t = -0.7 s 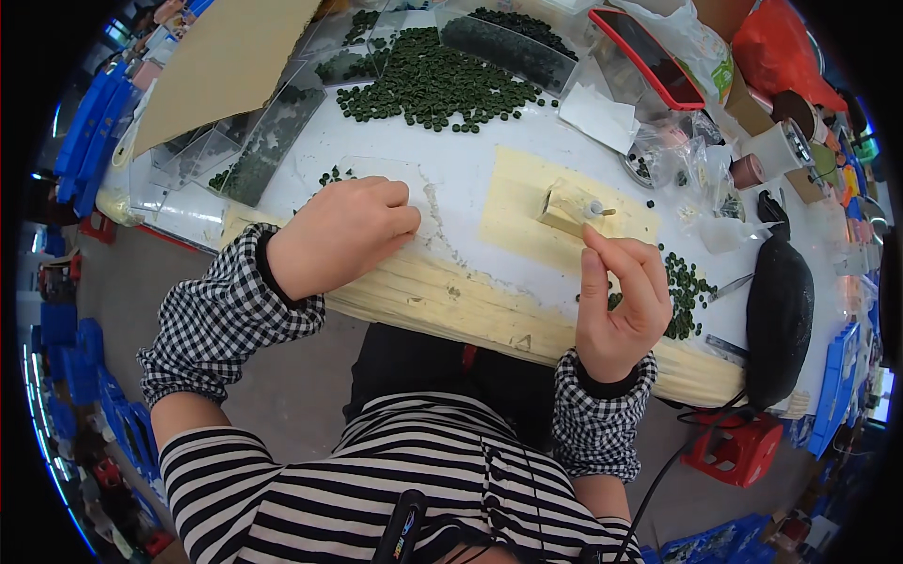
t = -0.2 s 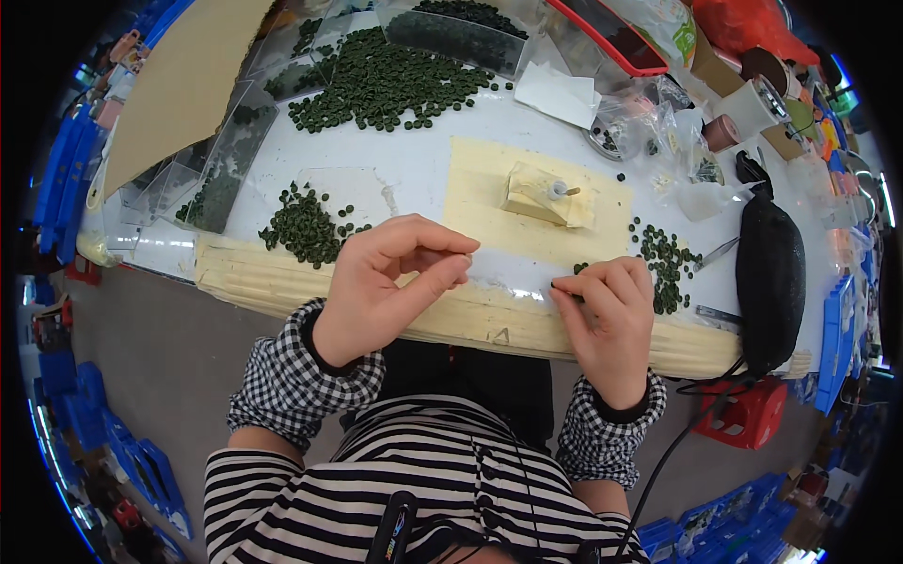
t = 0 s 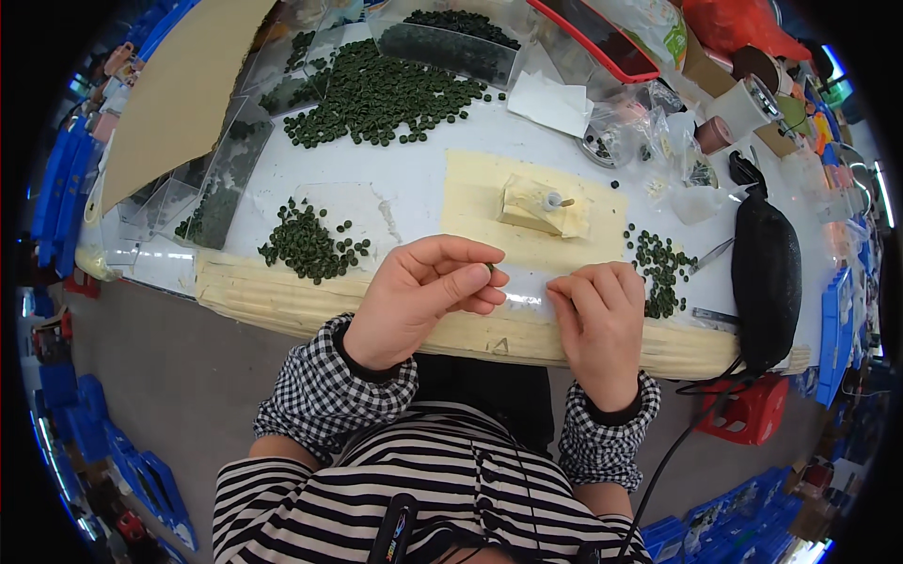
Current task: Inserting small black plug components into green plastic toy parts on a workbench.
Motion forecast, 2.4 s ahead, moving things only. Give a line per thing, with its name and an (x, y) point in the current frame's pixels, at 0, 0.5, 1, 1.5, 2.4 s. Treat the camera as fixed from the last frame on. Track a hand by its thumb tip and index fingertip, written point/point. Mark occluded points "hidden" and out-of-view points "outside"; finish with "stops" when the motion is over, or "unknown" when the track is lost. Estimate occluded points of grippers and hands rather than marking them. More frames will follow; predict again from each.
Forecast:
small green plastic toy part: (490, 268) (500, 269) (518, 270) (521, 267) (515, 259)
small black plug: hidden (527, 276) (527, 268) (528, 264) (519, 259)
left hand: (474, 270)/(494, 254) (481, 273)/(503, 254) (504, 283)/(511, 256) (506, 281)/(515, 260) (498, 273)/(507, 252)
right hand: (561, 295)/(566, 287) (531, 282)/(535, 272) (528, 273)/(531, 269) (532, 273)/(531, 262) (521, 289)/(524, 257)

